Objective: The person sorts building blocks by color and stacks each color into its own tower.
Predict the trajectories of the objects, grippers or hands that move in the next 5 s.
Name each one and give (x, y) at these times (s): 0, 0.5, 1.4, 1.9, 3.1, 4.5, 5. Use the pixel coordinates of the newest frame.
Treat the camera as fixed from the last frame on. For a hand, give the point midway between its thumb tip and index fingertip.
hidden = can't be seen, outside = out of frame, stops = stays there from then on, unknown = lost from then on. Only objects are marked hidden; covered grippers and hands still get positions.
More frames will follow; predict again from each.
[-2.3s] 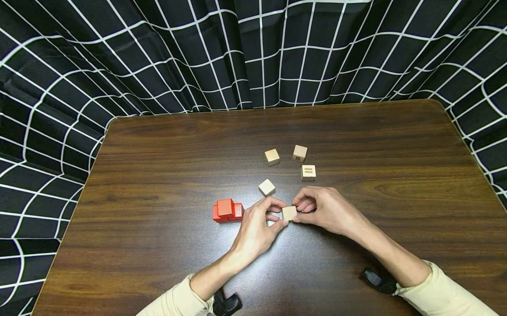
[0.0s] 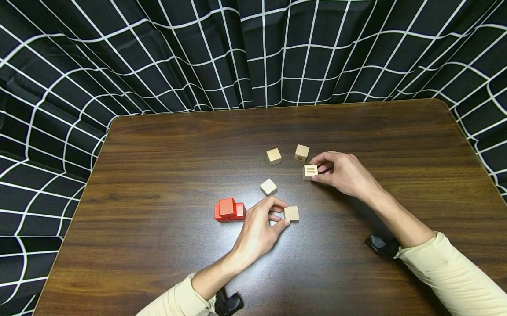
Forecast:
wooden cube with equals sign: (311, 172) (311, 174) (311, 191) (310, 199) (305, 212) stops
right hand: (318, 172) (318, 174) (317, 190) (318, 200) (312, 215) (303, 191) (291, 185)

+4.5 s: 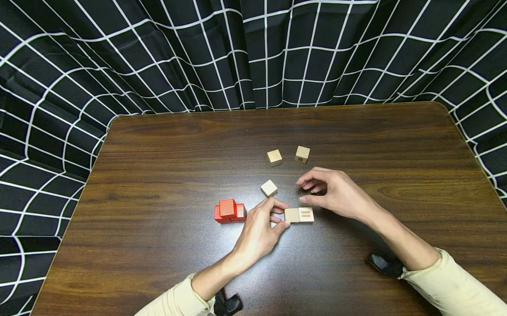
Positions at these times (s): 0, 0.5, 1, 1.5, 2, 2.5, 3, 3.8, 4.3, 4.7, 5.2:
pale wooden cube: (269, 189) (269, 189) (269, 189) (269, 187) (270, 187) (280, 186) (292, 186) (296, 204) (294, 209) stops
right hand: (304, 192) (291, 186) (282, 184) (277, 186) (279, 188) (290, 186) (302, 188) (306, 206) (305, 212) stops

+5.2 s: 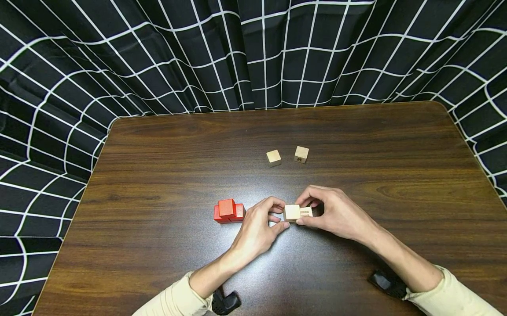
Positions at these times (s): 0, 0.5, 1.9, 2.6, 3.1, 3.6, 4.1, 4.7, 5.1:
right hand: (302, 215) (304, 203) (313, 162) (313, 154) (310, 153) (309, 154) (310, 153) (311, 152) (314, 154)

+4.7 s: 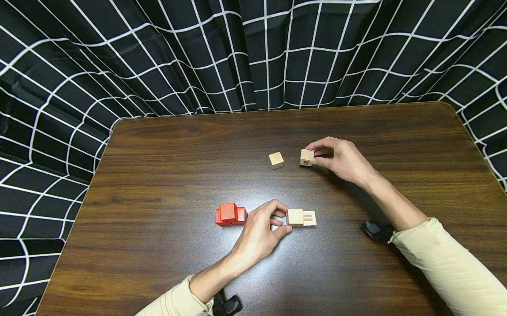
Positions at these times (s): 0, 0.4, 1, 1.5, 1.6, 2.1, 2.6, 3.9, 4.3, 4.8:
wooden cube with dark numeral: (307, 157) (309, 159) (313, 166) (316, 176) (316, 179) (316, 191) (316, 202) (311, 216) stops
right hand: (315, 154) (318, 156) (321, 164) (325, 175) (325, 177) (325, 191) (325, 203) (318, 216) (318, 216) (317, 208)

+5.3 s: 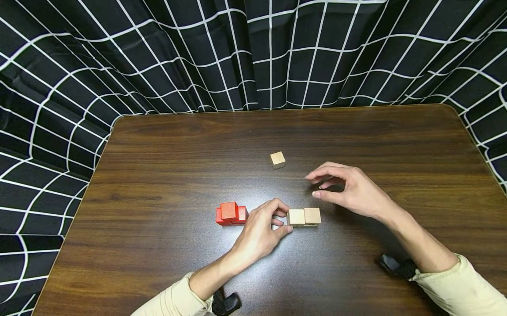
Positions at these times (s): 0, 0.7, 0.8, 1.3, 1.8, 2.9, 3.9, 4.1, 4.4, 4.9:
plain tan wooden cube: (277, 160) (277, 160) (277, 160) (277, 160) (277, 160) (277, 159) (292, 168) (296, 170) (299, 174) (305, 181)
right hand: (315, 187) (307, 167) (305, 165) (298, 157) (290, 155) (285, 159) (301, 169) (305, 170) (308, 174) (315, 181)

